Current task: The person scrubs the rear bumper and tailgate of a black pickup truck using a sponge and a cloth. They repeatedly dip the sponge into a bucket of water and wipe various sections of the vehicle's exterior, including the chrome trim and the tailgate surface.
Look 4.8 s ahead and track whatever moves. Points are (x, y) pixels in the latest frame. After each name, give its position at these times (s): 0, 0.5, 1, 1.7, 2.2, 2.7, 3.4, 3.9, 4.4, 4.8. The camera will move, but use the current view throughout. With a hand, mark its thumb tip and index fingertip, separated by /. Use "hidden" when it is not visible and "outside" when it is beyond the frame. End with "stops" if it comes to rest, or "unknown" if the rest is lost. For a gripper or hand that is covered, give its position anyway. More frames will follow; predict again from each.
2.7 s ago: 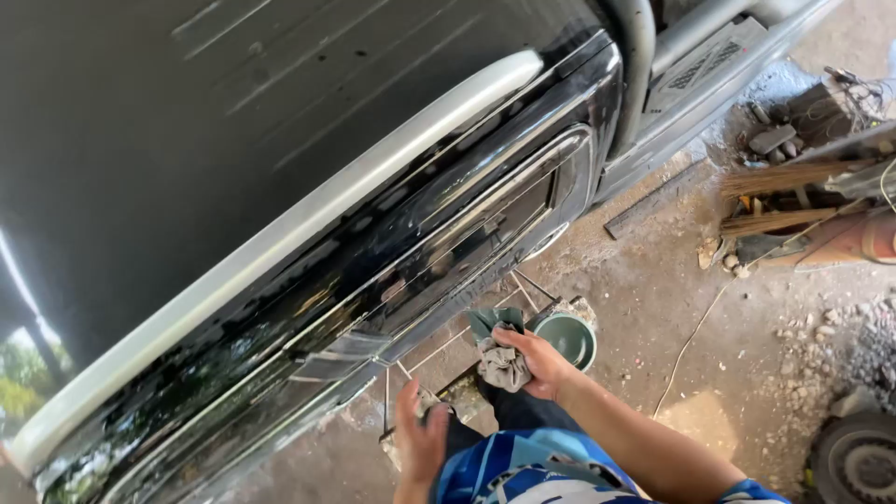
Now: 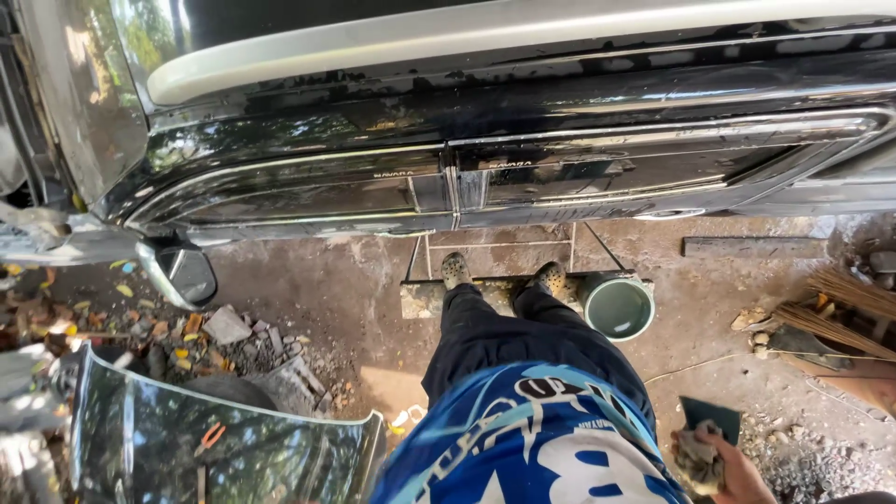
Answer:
crumpled grey-beige cloth: (694, 456) (662, 319) (613, 324) (610, 319) (707, 229) (590, 76) (611, 127) (524, 102) (541, 85) (546, 83)
dark green sanding pad: (711, 419) (688, 295) (636, 327) (629, 314) (757, 205) (623, 27) (600, 78) (373, 134) (406, 83) (415, 92)
left hand: (314, 496)/(303, 499) (423, 375)/(418, 373) (562, 279)/(556, 275) (551, 297)/(546, 294) (698, 198)/(701, 211) (533, 122)/(530, 93) (584, 102)/(581, 95) (402, 122)/(381, 130) (451, 73)/(410, 94) (437, 78)/(407, 103)
right hand: (697, 428)/(675, 433) (679, 301)/(667, 301) (632, 321)/(619, 313) (621, 318)/(617, 312) (722, 216)/(713, 206) (607, 47)/(600, 50) (608, 84)/(591, 111) (515, 96)/(512, 83) (539, 97)/(526, 80) (537, 91)/(531, 74)

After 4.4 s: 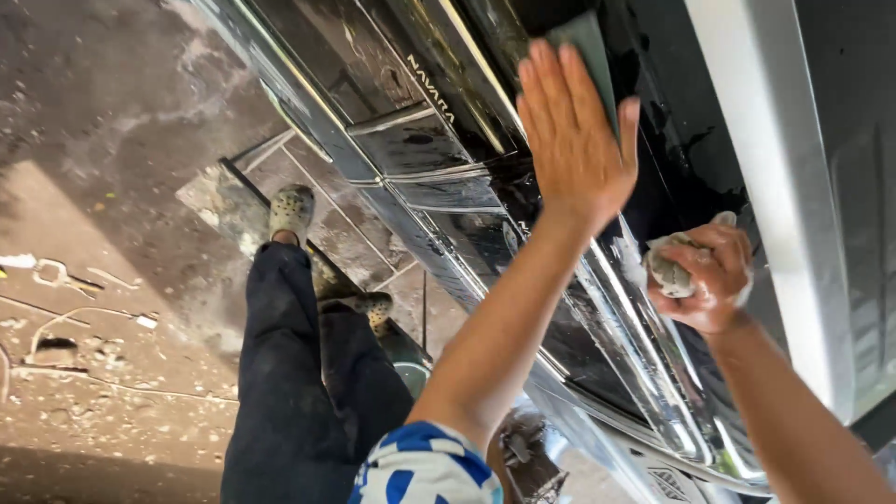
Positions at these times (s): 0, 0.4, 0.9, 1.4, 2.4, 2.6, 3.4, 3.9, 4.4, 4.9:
dark green sanding pad: (585, 63) (577, 87) (605, 162) (531, 11) outside outside (609, 162) (574, 116) (525, 13) (524, 39)
left hand: (635, 133)/(570, 81) (623, 117)/(549, 79) (641, 162)/(572, 118) (588, 48)/(506, 13) outside outside (635, 167)/(572, 112) (635, 167)/(561, 125) (572, 29)/outside unknown

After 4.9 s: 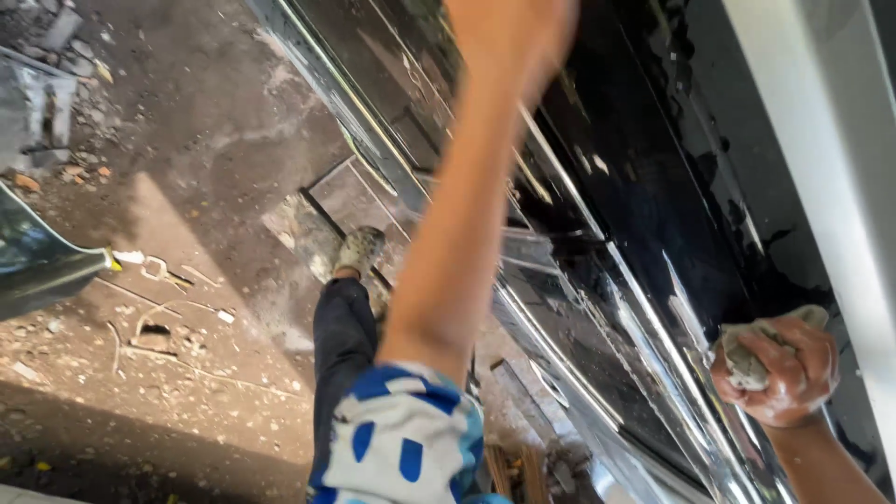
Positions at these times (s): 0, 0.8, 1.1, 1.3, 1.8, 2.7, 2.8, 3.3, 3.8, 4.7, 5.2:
crumpled grey-beige cloth: (748, 361) (743, 363) (718, 332) (724, 335) (864, 456) (787, 408) (787, 404) (761, 413) (847, 484) outside outside
dark green sanding pad: (592, 133) (588, 159) (687, 283) (750, 361) (740, 436) outside outside (769, 456) (679, 357) (746, 415) (740, 409)
right hand: (737, 352)/(754, 341) (704, 355)/(743, 342) (706, 312)/(741, 308) (709, 331)/(750, 331) outside/(832, 447) outside (745, 482)/outside (737, 430)/(801, 465) (685, 346)/(746, 385) (741, 381)/(753, 446) (731, 370)/(743, 433)

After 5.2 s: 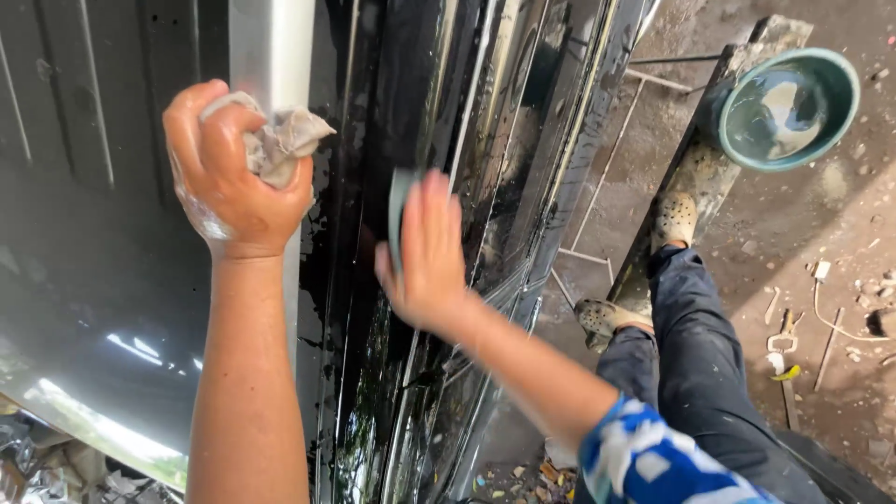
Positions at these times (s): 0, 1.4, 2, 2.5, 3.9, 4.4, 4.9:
crumpled grey-beige cloth: (280, 140) (278, 150) (282, 148) (287, 150) (304, 150) (327, 95) outside
dark green sanding pad: (400, 213) (424, 9) outside outside (407, 109) (414, 116) outside
left hand: (296, 142)/(254, 133) (287, 140)/(250, 142) (292, 137)/(255, 130) (301, 138)/(261, 130) (291, 130)/(272, 129) (335, 83)/(315, 109) outside
right hand: (383, 267)/(412, 209) (403, 88)/(433, 9) (405, 22)/outside outside (436, 100)/(385, 31) (431, 146)/(410, 43) outside

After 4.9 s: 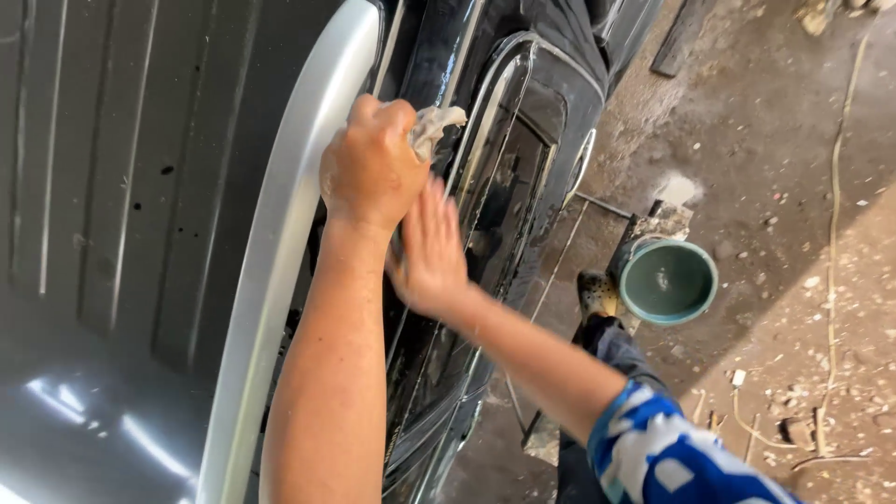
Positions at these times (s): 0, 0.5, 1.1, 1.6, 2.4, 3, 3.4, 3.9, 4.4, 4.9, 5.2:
crumpled grey-beige cloth: (431, 127) (409, 74) (381, 54) (381, 47) (385, 64) (381, 54) (384, 57) (385, 64) (389, 57) (398, 62) (404, 65)
dark green sanding pad: (395, 199) (440, 53) (466, 33) (438, 71) (497, 7) (439, 41) (460, 38) outside outside outside outside
left hand: (415, 135)/(409, 131) (397, 78)/(388, 51) (370, 79)/(352, 12) (372, 72)/(354, 1) (374, 88)/(359, 22) (377, 73)/(363, 8) (376, 82)/(357, 11) (374, 84)/(354, 16) (374, 82)/(352, 14) (376, 94)/(360, 26) (372, 65)/(371, 19)
right hand: (389, 248)/(415, 184) (417, 113)/(460, 48) (433, 65)/(486, 13) (418, 84)/(471, 30) (455, 28)/(513, 1) (424, 72)/(476, 15) (438, 58)/(493, 8) (435, 6)/outside outside outside (460, 37)/outside

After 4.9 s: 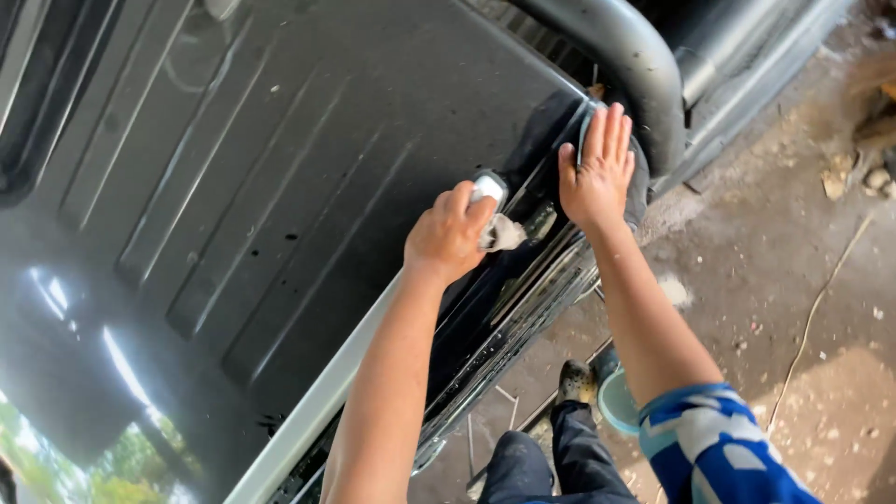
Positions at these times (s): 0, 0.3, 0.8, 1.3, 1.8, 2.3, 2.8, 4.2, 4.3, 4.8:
dark green sanding pad: (585, 134) (552, 185) (566, 164) (581, 143) (597, 120) (620, 129) (590, 119) (560, 200) (591, 138) (620, 132)
left hand: (476, 245)/(485, 204) (482, 226)/(495, 202) (493, 210)/(503, 187) (484, 227)/(497, 205) (483, 235)/(487, 203) (488, 239)/(489, 199) stops
right hand: (563, 155)/(597, 114) (551, 219)/(564, 173) (584, 192)/(590, 162) (578, 161)/(595, 118) (566, 150)/(606, 111) (612, 122)/(627, 108) (601, 135)/(601, 119) (554, 211)/(566, 166) (567, 171)/(583, 129) (586, 156)/(627, 128)

